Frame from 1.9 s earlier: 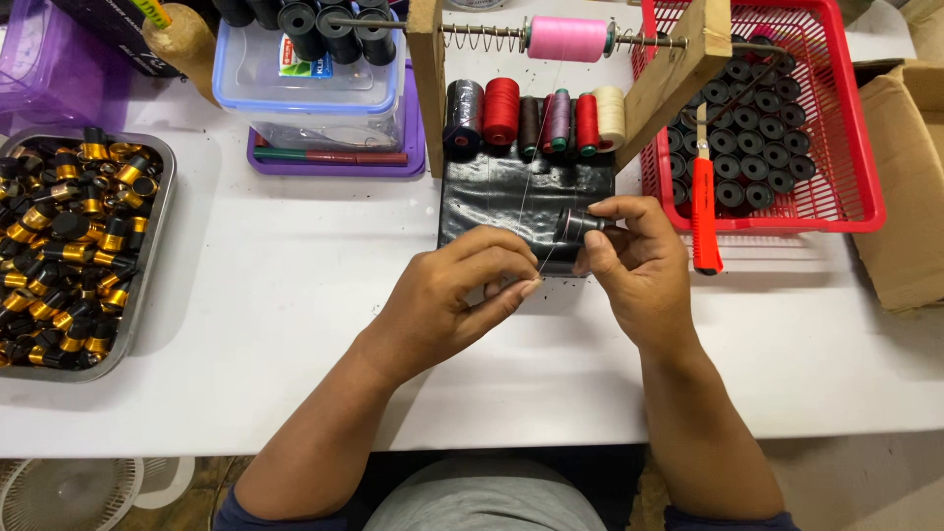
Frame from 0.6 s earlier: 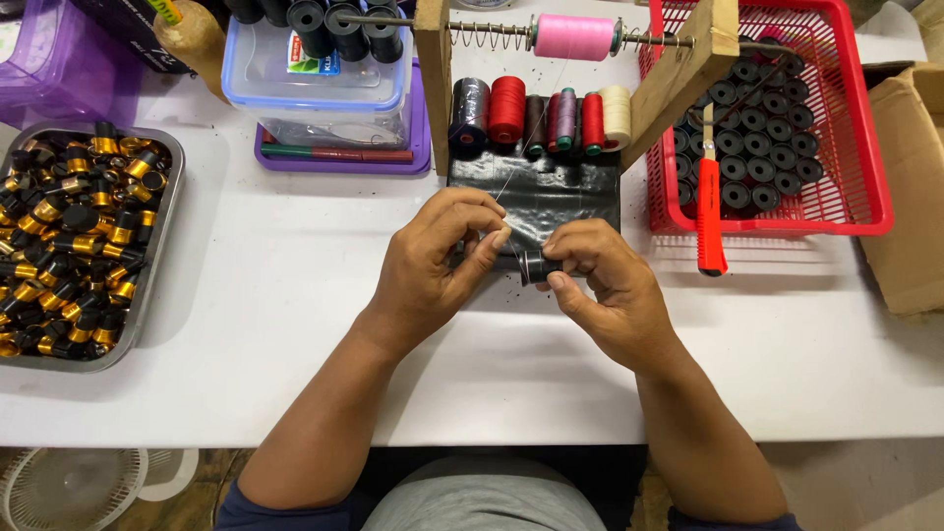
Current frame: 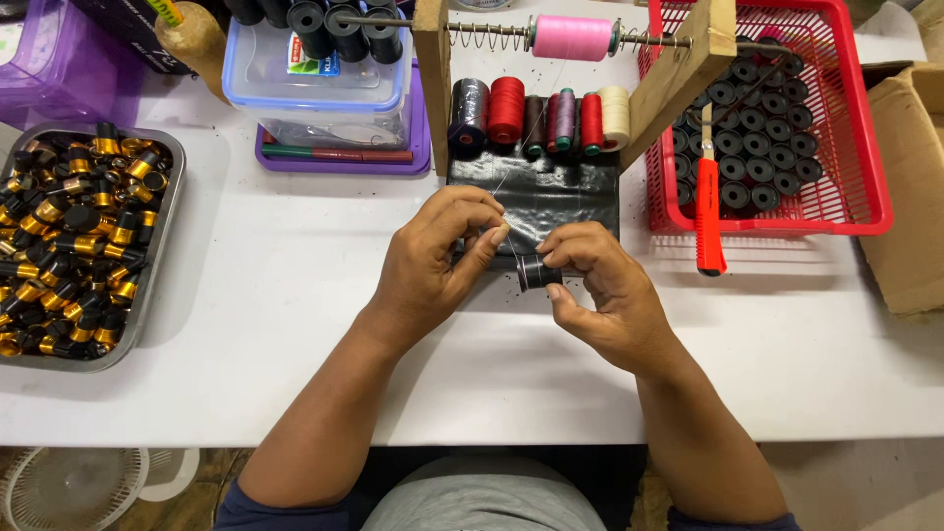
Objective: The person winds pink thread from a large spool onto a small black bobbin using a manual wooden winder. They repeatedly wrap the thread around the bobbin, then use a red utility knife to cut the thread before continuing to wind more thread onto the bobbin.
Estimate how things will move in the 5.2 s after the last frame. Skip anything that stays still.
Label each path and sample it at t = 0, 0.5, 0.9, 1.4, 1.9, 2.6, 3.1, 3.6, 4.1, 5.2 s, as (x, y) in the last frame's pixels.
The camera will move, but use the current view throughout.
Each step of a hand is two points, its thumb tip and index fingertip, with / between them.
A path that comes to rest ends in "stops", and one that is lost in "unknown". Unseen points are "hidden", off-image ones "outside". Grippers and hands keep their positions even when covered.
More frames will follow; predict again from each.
small black bobbin: (538, 271) (542, 275) (553, 277) (580, 278) (634, 229) (591, 231) (536, 269) (536, 281) (544, 279) (574, 287)
left hand: (499, 226)/(501, 226) (501, 225)/(505, 224) (503, 223)/(507, 225) (515, 236)/(522, 235) (537, 287)/(553, 267) (535, 292)/(541, 294) (491, 235)/(496, 242) (491, 219)/(493, 223) (497, 222)/(498, 226) (508, 226)/(509, 232)
right hand: (547, 285)/(550, 262) (552, 290)/(554, 271) (564, 290)/(564, 274) (608, 281)/(605, 266) (654, 229)/(655, 218) (599, 238)/(609, 220) (541, 280)/(547, 253) (545, 291)/(547, 260) (556, 292)/(550, 272) (599, 294)/(594, 272)

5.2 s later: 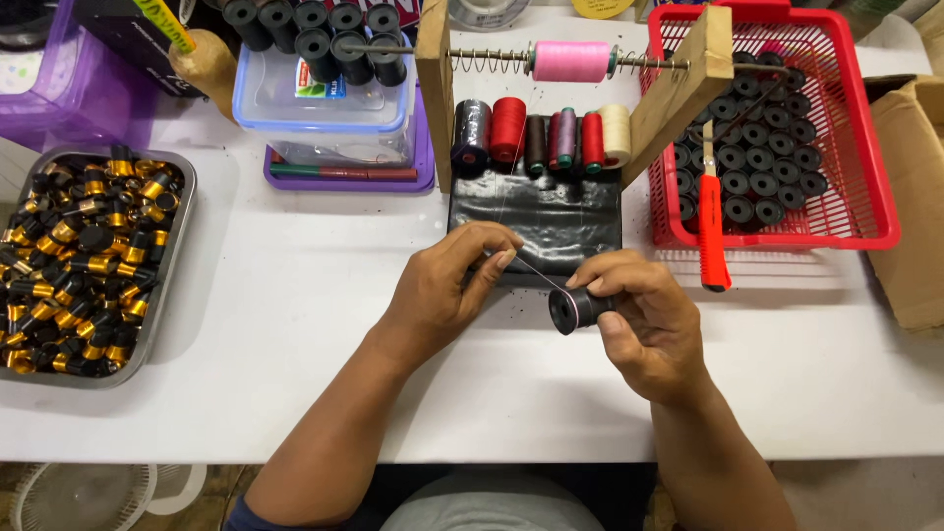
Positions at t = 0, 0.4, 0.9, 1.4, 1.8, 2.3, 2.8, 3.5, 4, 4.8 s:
small black bobbin: (577, 307) (601, 294) (632, 244) (584, 251) (549, 275) (541, 281) (540, 287) (547, 290) (562, 276) (516, 268)
left hand: (511, 246)/(512, 252) (516, 261)/(523, 250) (546, 302)/(563, 284) (541, 305)/(549, 303) (516, 272)/(521, 269) (507, 253)/(509, 251) (506, 254)/(512, 253) (515, 264)/(516, 260) (544, 298)/(548, 256) (490, 239)/(546, 256)
right hand: (602, 314)/(597, 292) (633, 297)/(625, 276) (661, 250)/(659, 231) (598, 258)/(603, 236) (557, 290)/(564, 255) (555, 298)/(556, 261) (557, 299)/(553, 273) (565, 301)/(560, 277) (575, 291)/(583, 265) (698, 215)/(742, 196)

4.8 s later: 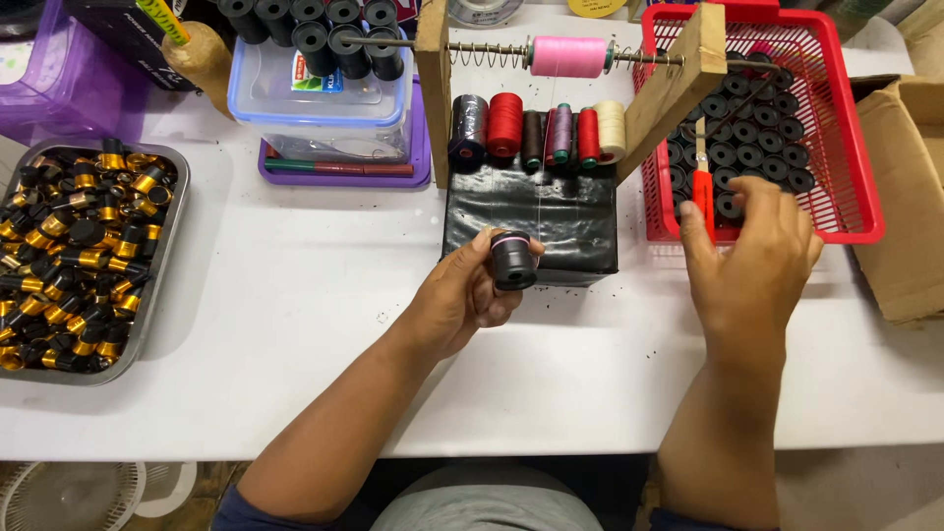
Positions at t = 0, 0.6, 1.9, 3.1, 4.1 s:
small black bobbin: (512, 260) (509, 259) (502, 265) (476, 250) (486, 255)
red utility knife: (704, 202) (732, 184) (555, 269) (692, 226) (736, 199)
left hand: (485, 230)/(541, 248) (485, 229)/(536, 249) (490, 234)/(534, 245) (457, 212)/(508, 242) (468, 213)/(510, 251)
right hand: (689, 208)/(732, 189) (723, 206)/(747, 179) (544, 277)/(550, 253) (693, 237)/(678, 221) (733, 226)/(745, 196)

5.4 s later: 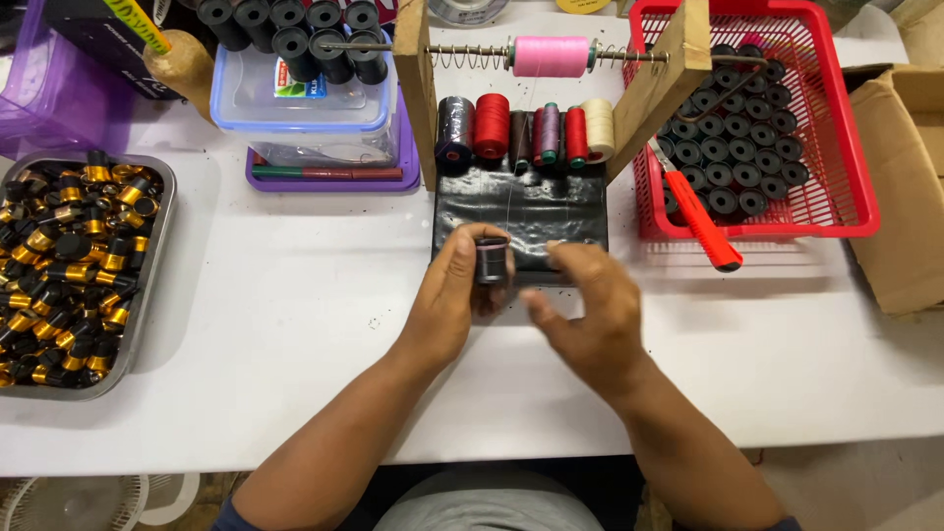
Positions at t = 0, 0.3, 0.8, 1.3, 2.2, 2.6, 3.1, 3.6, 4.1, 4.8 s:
small black bobbin: (493, 260) (523, 269) (573, 249) (563, 257) (566, 259) (576, 248) (549, 268) (539, 285) (546, 304) (562, 296)
left hand: (464, 239)/(512, 242) (504, 266)/(532, 243) (519, 271)/(529, 239) (520, 295)/(529, 224) (536, 302)/(550, 252) (535, 291)/(544, 285) (520, 279)/(521, 281) (513, 269)/(512, 270) (515, 276)/(516, 265) (515, 272)/(529, 231)
right hand: (522, 288)/(545, 247) (510, 292)/(540, 251) (582, 269)/(593, 225) (591, 264)/(574, 238) (594, 260)/(573, 234) (602, 252)/(581, 226) (564, 267)/(555, 249) (552, 290)/(539, 263) (565, 300)/(544, 285) (588, 294)/(564, 273)

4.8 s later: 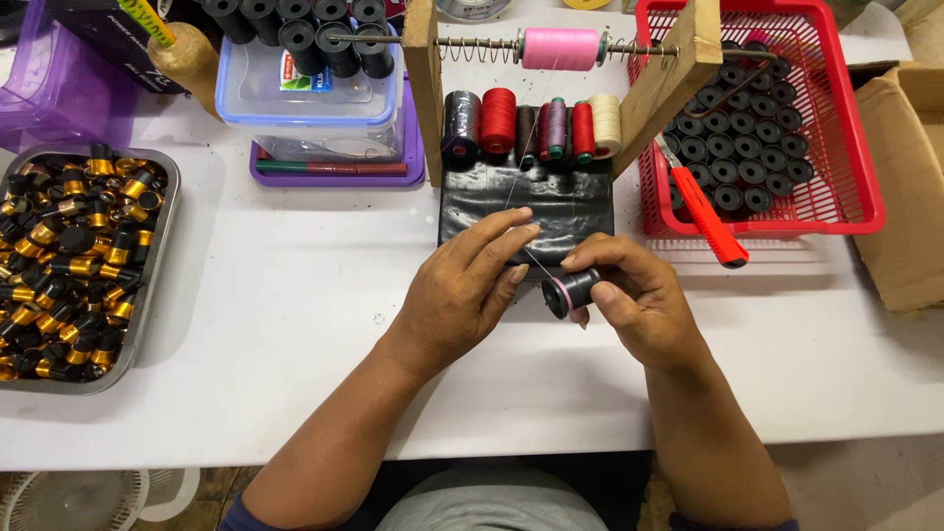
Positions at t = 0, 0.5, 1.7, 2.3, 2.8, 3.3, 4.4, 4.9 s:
small black bobbin: (569, 291) (570, 279) (572, 281) (578, 269) (554, 281) (552, 289) (548, 302) (642, 243)
left hand: (523, 266)/(538, 226) (525, 267)/(534, 222) (535, 277)/(511, 197) (434, 234)/(339, 173) (493, 270)/(513, 199) (527, 266)/(546, 245) (510, 241)/(516, 235) (553, 295)/(560, 282)
right hand: (597, 288)/(571, 267) (594, 284)/(578, 255) (590, 290)/(574, 261) (595, 277)/(581, 244) (567, 297)/(559, 261) (563, 306)/(551, 275) (556, 321)/(547, 297) (669, 260)/(667, 231)

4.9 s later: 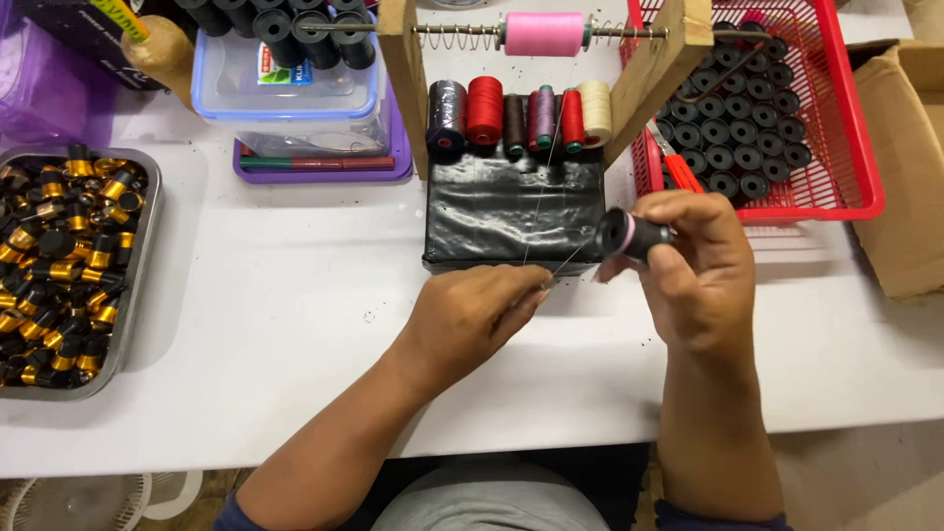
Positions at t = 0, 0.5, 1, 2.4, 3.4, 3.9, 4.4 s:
small black bobbin: (631, 235) (588, 226) (533, 273) (584, 302) (560, 235) (525, 265) (522, 280)
left hand: (542, 290)/(549, 276) (541, 304)/(542, 298) (502, 264)/(504, 263) (519, 277)/(523, 238) (526, 297)/(527, 296) (496, 262)/(496, 259) (487, 245)/(490, 242)
right hand: (659, 252)/(658, 222) (596, 239)/(601, 212) (542, 286)/(543, 252) (604, 318)/(601, 278) (569, 253)/(575, 221) (540, 278)/(533, 248) (534, 299)/(531, 272)

